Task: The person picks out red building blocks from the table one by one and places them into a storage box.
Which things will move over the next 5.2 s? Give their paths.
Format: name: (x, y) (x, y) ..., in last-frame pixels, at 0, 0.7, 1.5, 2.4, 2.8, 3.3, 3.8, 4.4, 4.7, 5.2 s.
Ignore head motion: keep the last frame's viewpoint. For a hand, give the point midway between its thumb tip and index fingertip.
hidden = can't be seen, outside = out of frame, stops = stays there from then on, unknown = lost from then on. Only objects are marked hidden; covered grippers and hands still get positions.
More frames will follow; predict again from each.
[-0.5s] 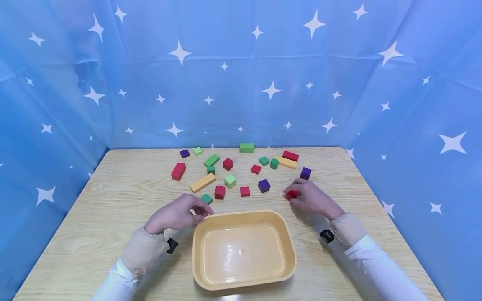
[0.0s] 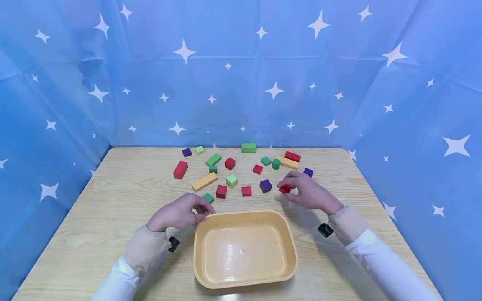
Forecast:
small red square block: (285, 189) (253, 198) (220, 240) stops
right hand: (287, 192) (254, 204) (223, 245) (221, 251) (223, 259) (231, 253) (243, 210) (248, 190) (245, 195) (249, 196)

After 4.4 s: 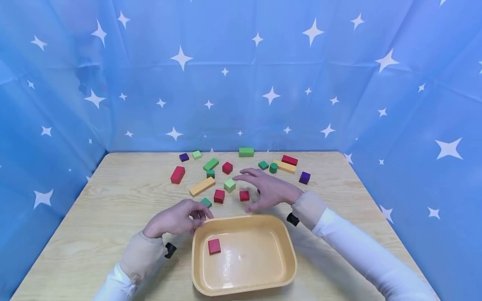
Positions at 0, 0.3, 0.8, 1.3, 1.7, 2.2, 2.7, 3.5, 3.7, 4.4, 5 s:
small red square block: (244, 196) (244, 196) (244, 195) (245, 195) (246, 191) (242, 199) (232, 221) (233, 245) stops
right hand: (246, 194) (243, 200) (247, 200) (248, 199) (248, 195) (245, 204) (235, 225) (238, 248) (238, 248) (236, 252) (239, 254)

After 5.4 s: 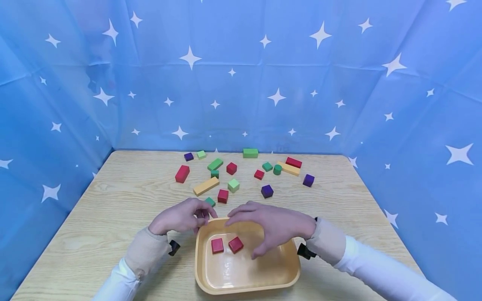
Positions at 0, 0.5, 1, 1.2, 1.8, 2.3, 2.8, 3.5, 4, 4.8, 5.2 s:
long red rectangular block: (294, 162) (294, 162) (294, 162) (294, 162) (294, 162) (294, 162) (294, 162) (292, 161) (292, 160) (283, 166) (271, 174)
right hand: (244, 242) (253, 203) (268, 173) (274, 165) (289, 151) (296, 153) (295, 160) (295, 162) (294, 162) (284, 168) (271, 178)

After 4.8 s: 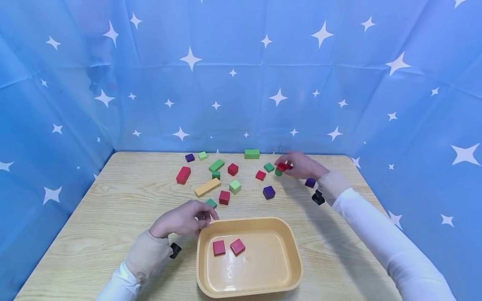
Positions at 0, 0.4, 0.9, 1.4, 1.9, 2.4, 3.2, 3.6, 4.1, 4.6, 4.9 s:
long red rectangular block: (285, 167) (273, 175) (262, 188) (256, 212) (259, 233) (260, 245) stops
right hand: (286, 168) (273, 179) (262, 192) (256, 217) (260, 239) (262, 250) (263, 254) (259, 259) (256, 253) (258, 212) (258, 194)

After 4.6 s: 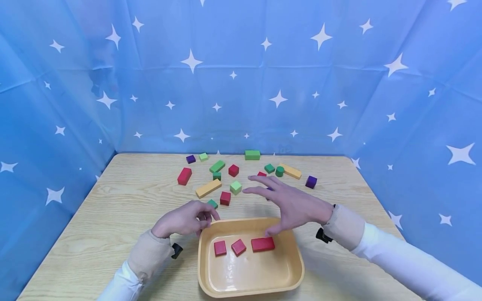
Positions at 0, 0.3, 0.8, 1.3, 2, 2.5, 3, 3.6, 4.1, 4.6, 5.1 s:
small red square block: (261, 175) (261, 175) (261, 175) (261, 175) (261, 176) (262, 176) (263, 177) (253, 189) (250, 207) (250, 236) (257, 261)
right hand: (259, 212) (259, 194) (258, 178) (257, 178) (263, 180) (265, 180) (265, 180) (255, 194) (253, 214) (254, 244) (262, 267)

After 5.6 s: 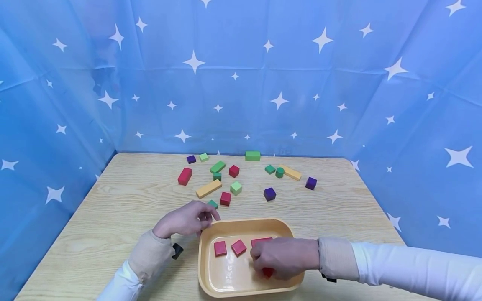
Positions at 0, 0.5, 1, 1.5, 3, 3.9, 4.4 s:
right hand: (276, 277) (284, 276) (278, 282) (268, 273) (246, 176) (236, 166) (233, 172)

